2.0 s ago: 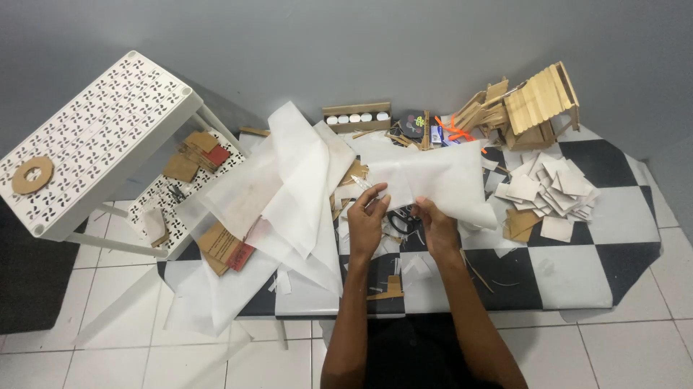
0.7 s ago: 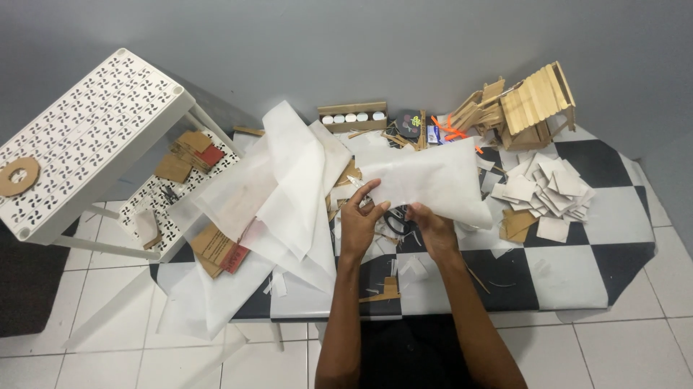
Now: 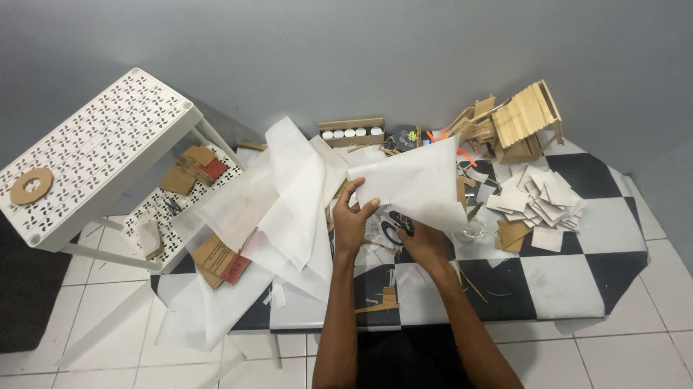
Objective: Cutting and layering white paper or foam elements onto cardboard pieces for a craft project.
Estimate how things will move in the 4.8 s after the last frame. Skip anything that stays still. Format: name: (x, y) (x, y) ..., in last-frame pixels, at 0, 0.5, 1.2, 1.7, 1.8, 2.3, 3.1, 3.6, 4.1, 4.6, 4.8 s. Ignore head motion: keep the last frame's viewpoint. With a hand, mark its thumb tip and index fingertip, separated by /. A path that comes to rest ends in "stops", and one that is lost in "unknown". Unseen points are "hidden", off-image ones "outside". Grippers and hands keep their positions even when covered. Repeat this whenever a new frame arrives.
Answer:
translucent white foam sheet: (414, 182) (424, 155) (381, 144) (395, 162) (397, 163) (402, 172) (406, 171) (409, 175) (415, 181) (417, 184) (419, 187)
black-handled scissors: (394, 229) (391, 231) (404, 249) (406, 241) (405, 237) (402, 231) stops
brown cardboard square with one white face: (368, 186) (379, 157) (354, 161) (360, 177) (361, 179) (367, 187) (371, 187) (376, 190) (380, 194) stops
left hand: (376, 201)/(361, 180) (394, 166)/(376, 144) (371, 173)/(346, 154) (376, 190)/(351, 170) (377, 193)/(352, 173) (384, 202)/(360, 181) (387, 199)/(362, 178) (392, 205)/(368, 176) (394, 211)/(373, 176) stops
right hand: (397, 217)/(401, 217) (394, 234)/(397, 222) (406, 277)/(396, 244) (405, 255)/(395, 238) (405, 254)/(396, 237) (397, 250)/(394, 229) stops

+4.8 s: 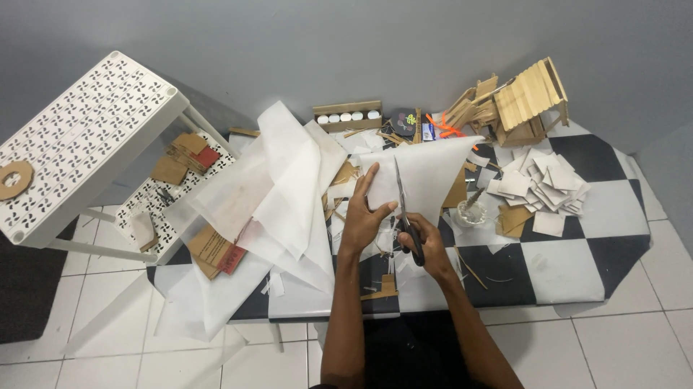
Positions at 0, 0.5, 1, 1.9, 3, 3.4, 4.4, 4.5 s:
translucent white foam sheet: (420, 174) (422, 171) (422, 169) (420, 167) (386, 187) (393, 188) (401, 191) (401, 191)
black-handled scissors: (406, 217) (409, 216) (410, 215) (403, 208) (423, 236) (430, 222) (430, 212) (429, 212)
brown cardboard square with one white face: (381, 185) (387, 185) (387, 185) (375, 183) (356, 189) (366, 196) (373, 194) (373, 194)
left hand: (395, 203)/(374, 160) (401, 210)/(381, 166) (401, 210)/(380, 166) (380, 177)/(374, 163) (362, 186)/(358, 170) (374, 194)/(371, 176) (383, 195)/(381, 168) (382, 194)/(381, 168)
right hand: (397, 234)/(396, 217) (400, 232)/(399, 216) (399, 232)/(400, 216) (390, 223)/(394, 208) (421, 253)/(411, 230) (433, 244)/(424, 223) (430, 228)/(420, 212) (430, 228)/(420, 211)

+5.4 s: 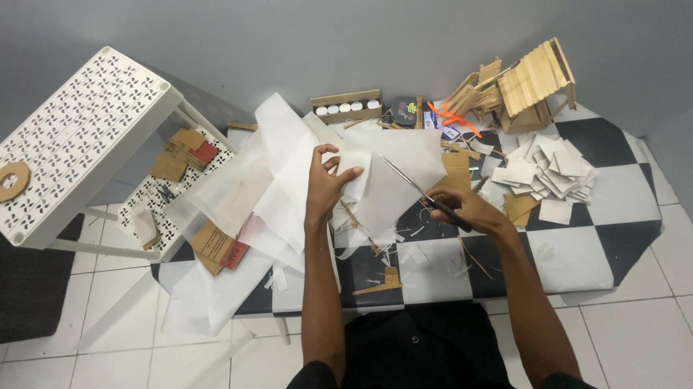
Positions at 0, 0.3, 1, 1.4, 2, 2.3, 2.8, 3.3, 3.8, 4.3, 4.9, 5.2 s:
translucent white foam sheet: (392, 176) (392, 155) (397, 177) (395, 164) (405, 160) (409, 165) (418, 160) (424, 157) (420, 161) (429, 153) stops
black-handled scissors: (430, 199) (453, 166) (441, 136) (427, 140) (408, 212) (409, 208) (406, 196) (403, 195) (399, 196) (394, 196) (388, 197) (385, 211)
brown cardboard square with one white face: (353, 173) (370, 151) (378, 145) (371, 141) (361, 145) (366, 151) (370, 155) (370, 162) (365, 169) (356, 169) (344, 169) (364, 174)
left hand: (355, 168)/(332, 149) (376, 145)/(366, 122) (388, 149)/(364, 110) (385, 147)/(383, 141) (381, 146)/(374, 145) (388, 154)/(380, 154) (393, 158)/(381, 160) (394, 167)/(382, 168) (390, 174)/(380, 176) (378, 170)/(366, 170) (354, 165)/(356, 184) (363, 188)/(354, 162)
right hand: (429, 217)/(421, 199) (439, 194)/(440, 158) (417, 158)/(440, 125) (412, 158)/(432, 132) (397, 232)/(396, 208) (398, 226)/(396, 203) (393, 214)/(395, 194) (391, 212)/(393, 196) (387, 214)/(391, 200) (384, 214)/(388, 202) (391, 210)/(393, 189) (390, 206)/(393, 206)

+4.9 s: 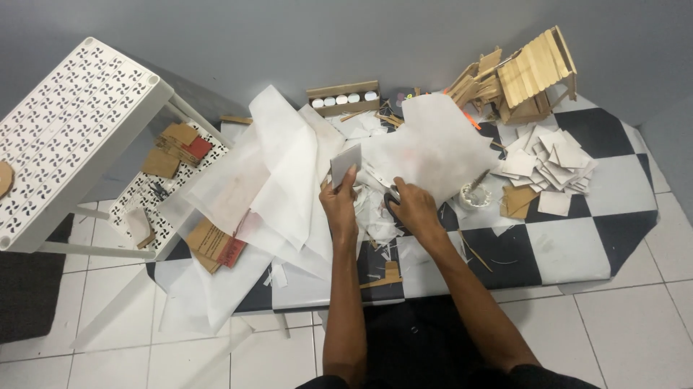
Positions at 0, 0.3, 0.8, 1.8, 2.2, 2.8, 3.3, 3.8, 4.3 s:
black-handled scissors: (389, 191) (386, 206) (391, 209) (391, 209) (391, 209) (391, 209) (391, 209) (391, 209) (388, 202)
brown cardboard square with one white face: (345, 164) (365, 169) (384, 156) (369, 178) (374, 179) (387, 173) (385, 196) (387, 185) (355, 162)
left hand: (355, 160)/(358, 179) (364, 183)/(354, 157) (364, 181)/(345, 150) (360, 182)/(350, 168) (366, 181)/(357, 168) (388, 190)/(371, 169) (378, 189)/(369, 175) (384, 189)/(374, 175) (362, 166)/(360, 165)
right hand: (392, 204)/(393, 183) (390, 200)/(393, 199) (390, 166)/(391, 159) (385, 198)/(382, 194) (396, 189)/(394, 182) (397, 190)/(397, 197) (402, 186)/(401, 183) (402, 172)/(403, 169) (386, 207)/(392, 194)

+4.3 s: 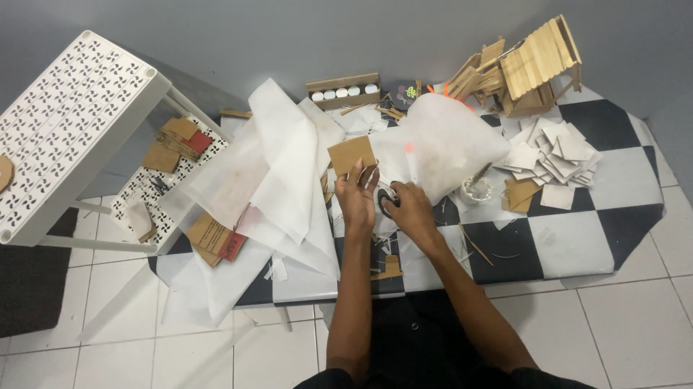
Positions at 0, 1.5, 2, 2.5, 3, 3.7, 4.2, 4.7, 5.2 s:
black-handled scissors: (387, 197) (395, 192) (397, 190) (400, 187) (401, 187) (404, 188) (396, 194) (389, 200) (388, 197)
brown cardboard square with one white face: (353, 157) (360, 152) (363, 153) (369, 156) (369, 157) (375, 160) (357, 150) (358, 153) (360, 155)
left hand: (360, 160)/(358, 160) (381, 158)/(367, 154) (383, 159)/(368, 156) (390, 163)/(374, 158) (390, 164)/(374, 160) (392, 167)/(377, 163) (366, 162)/(361, 155) (369, 171)/(356, 159) (376, 168)/(359, 158)
right hand: (385, 202)/(391, 189) (386, 211)/(384, 190) (389, 210)/(387, 191) (390, 205)/(387, 189) (389, 207)/(388, 191) (390, 201)/(391, 189) (385, 211)/(382, 196) (380, 217)/(377, 202) (380, 215)/(379, 202)

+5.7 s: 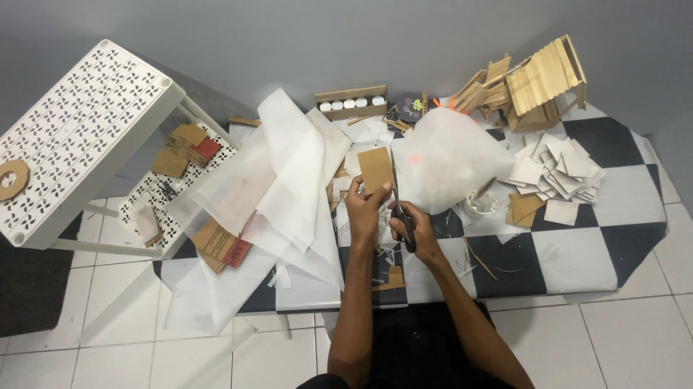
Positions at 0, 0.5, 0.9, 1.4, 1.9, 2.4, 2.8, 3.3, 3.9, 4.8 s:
brown cardboard square with one white face: (377, 170) (378, 171) (374, 172) (385, 178) (381, 179) (365, 173) (366, 176) (359, 173) (364, 172) (365, 171)
left hand: (390, 184)/(374, 172) (392, 185)/(376, 172) (387, 169)/(379, 166) (399, 177)/(392, 175) (392, 178)/(385, 173) (370, 176)/(357, 167) (374, 180)/(356, 169) (361, 172)/(350, 168) (376, 175)/(353, 164) (377, 174)/(353, 163)

